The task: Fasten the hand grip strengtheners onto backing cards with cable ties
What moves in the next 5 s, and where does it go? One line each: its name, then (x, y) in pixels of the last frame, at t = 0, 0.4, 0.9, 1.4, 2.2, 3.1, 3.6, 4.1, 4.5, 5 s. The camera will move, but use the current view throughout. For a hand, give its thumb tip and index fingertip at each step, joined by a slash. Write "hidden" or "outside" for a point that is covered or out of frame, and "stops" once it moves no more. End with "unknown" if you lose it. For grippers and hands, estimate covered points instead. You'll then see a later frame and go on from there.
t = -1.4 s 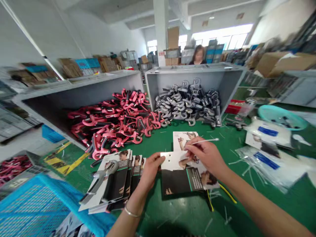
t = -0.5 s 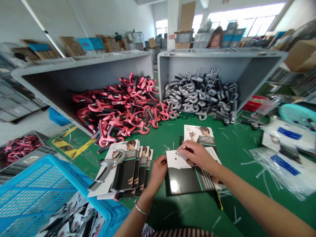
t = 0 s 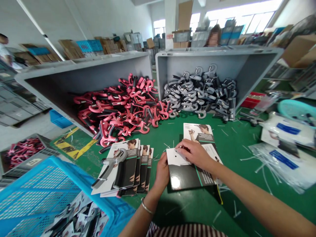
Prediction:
printed backing card: (194, 167) (193, 168) (196, 169) (202, 155) (203, 159) (203, 159) (203, 159) (201, 160) stops
white cable tie: (179, 149) (177, 155) (180, 150) (192, 165) (199, 162) hidden hidden (212, 172) stops
gray hand grip strengthener: hidden hidden hidden (255, 117) hidden (208, 157) (206, 155) stops
left hand: (174, 159)/(176, 156) (174, 159)/(173, 153) (177, 153)/(175, 149) (190, 163)/(184, 154) (176, 147)/(173, 135) (195, 153)/(197, 149) (203, 146)/(205, 147) (201, 149)/(202, 149) (201, 150)/(203, 151) (203, 149)/(202, 152)
right hand: (179, 149)/(177, 150) (180, 156)/(176, 154) (187, 149)/(186, 150) (225, 135)/(220, 134) unknown

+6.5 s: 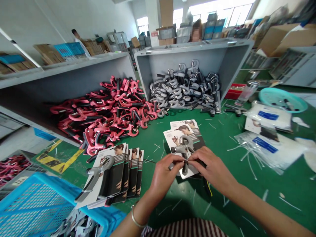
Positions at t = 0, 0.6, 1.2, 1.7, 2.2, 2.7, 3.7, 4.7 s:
printed backing card: (185, 151) (186, 151) (186, 150) (186, 152) (186, 149) (187, 153) (185, 157) (169, 136)
gray hand grip strengthener: (186, 149) (186, 149) (185, 149) (186, 150) (184, 147) (186, 149) (187, 154) (172, 136)
yellow and black cutting pliers: (208, 187) (208, 187) (208, 187) (208, 187) (208, 187) (209, 179) (207, 155) (197, 167)
left hand: (182, 164)/(185, 162) (184, 165)/(186, 164) (186, 168)/(185, 172) (185, 166)/(185, 169) (176, 167)/(177, 160) (178, 154)/(172, 149) (181, 155)/(177, 150) (172, 149)/(168, 142)
right hand: (190, 161)/(190, 164) (192, 164)/(194, 168) (189, 166)/(191, 169) (192, 166)/(190, 167) (192, 163)/(191, 166) (208, 181)/(212, 165) (227, 155)/(201, 145) (201, 176)/(198, 158)

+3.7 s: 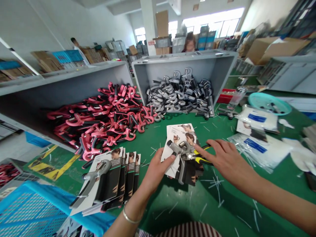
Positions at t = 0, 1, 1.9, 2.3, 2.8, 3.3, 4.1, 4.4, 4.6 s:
printed backing card: (180, 158) (165, 138) (117, 163) (92, 177) (90, 180) (90, 180) (48, 183) (25, 173) hidden
gray hand grip strengthener: (182, 155) (168, 138) (118, 161) (92, 173) (92, 174) (92, 174) (54, 177) (34, 166) hidden
yellow and black cutting pliers: (200, 155) (191, 167) (216, 174) (219, 180) stops
stack of carded grip strengtheners: (110, 181) (110, 181) (110, 181) (110, 181) (110, 181) (110, 181) (70, 188) (49, 178) hidden
left hand: (175, 155)/(172, 151) (167, 150)/(164, 144) unknown
right hand: (219, 154)/(195, 146) (195, 176)/(192, 158) (216, 179)/(220, 176) unknown

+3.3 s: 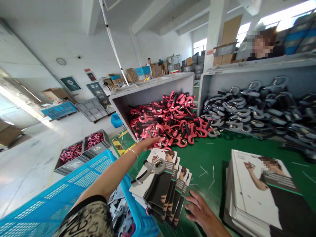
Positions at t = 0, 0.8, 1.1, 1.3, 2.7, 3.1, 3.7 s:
printed backing card: (153, 180) (134, 166) (125, 152) hidden (134, 149) stops
gray hand grip strengthener: (152, 172) (134, 162) (126, 148) hidden (131, 146) stops
stack of carded grip strengtheners: (163, 191) (140, 176) (131, 160) hidden (135, 159) stops
printed backing card: (272, 194) (272, 194) (272, 194) (272, 194) (273, 194) (292, 212) (275, 204)
pink hand grip strengthener: hidden hidden (156, 151) (159, 152) (178, 177) stops
left hand: (165, 137)/(162, 140) (132, 154)/(134, 160) (126, 143)/(126, 147) unknown
right hand: (195, 200)/(190, 190) (139, 180)/(148, 173) (133, 166)/(135, 162) (149, 163)/(146, 161) outside outside outside

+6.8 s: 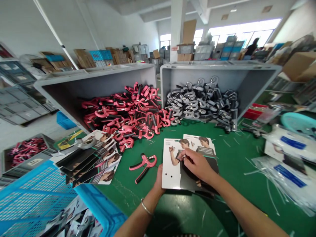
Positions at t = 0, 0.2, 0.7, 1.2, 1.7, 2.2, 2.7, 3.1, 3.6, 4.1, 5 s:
printed backing card: (182, 165) (182, 165) (181, 164) (193, 161) (193, 159) (196, 174) (192, 172) (193, 173) (194, 172) (196, 174) (199, 173)
white cable tie: hidden hidden hidden (252, 173) (251, 155) (208, 141) (183, 149) (181, 153) (180, 156) (181, 156) (186, 157)
right hand: (186, 159)/(180, 159) (183, 162)/(180, 161) (181, 157)/(180, 158) (259, 177)/(253, 176) (252, 154)/(250, 156) (210, 139)/(210, 141) (187, 145)/(187, 146) (183, 149)/(183, 151) (182, 159)/(178, 159) (181, 158)/(180, 158) (188, 160)/(184, 157)

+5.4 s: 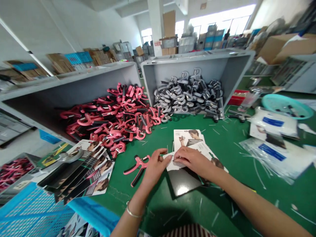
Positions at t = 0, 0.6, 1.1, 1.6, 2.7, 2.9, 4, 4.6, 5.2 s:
printed backing card: (194, 170) (190, 159) (190, 155) (198, 159) (198, 159) (198, 159) (198, 159) (198, 159) (199, 164)
white cable tie: (169, 155) (194, 170) (192, 167) (190, 169) hidden hidden hidden hidden hidden
pink hand grip strengthener: (139, 167) (139, 167) (142, 164) (155, 170) (197, 158) (197, 159) (197, 159) (197, 159) (198, 163)
left hand: (171, 158)/(169, 154) (165, 173)/(168, 170) (141, 175)/(140, 165) (156, 172)/(148, 158) (177, 156)/(177, 146) (179, 150)/(183, 146) (195, 150)/(196, 151) (195, 147)/(196, 149) (201, 185)/(198, 172)
right hand: (177, 160)/(175, 162) (201, 170)/(196, 165) (202, 168)/(198, 166) (200, 183)/(194, 175) (208, 156)/(209, 165) (212, 168)/(209, 163) (198, 154)/(196, 157) (199, 151)/(196, 154) (204, 154)/(199, 149)

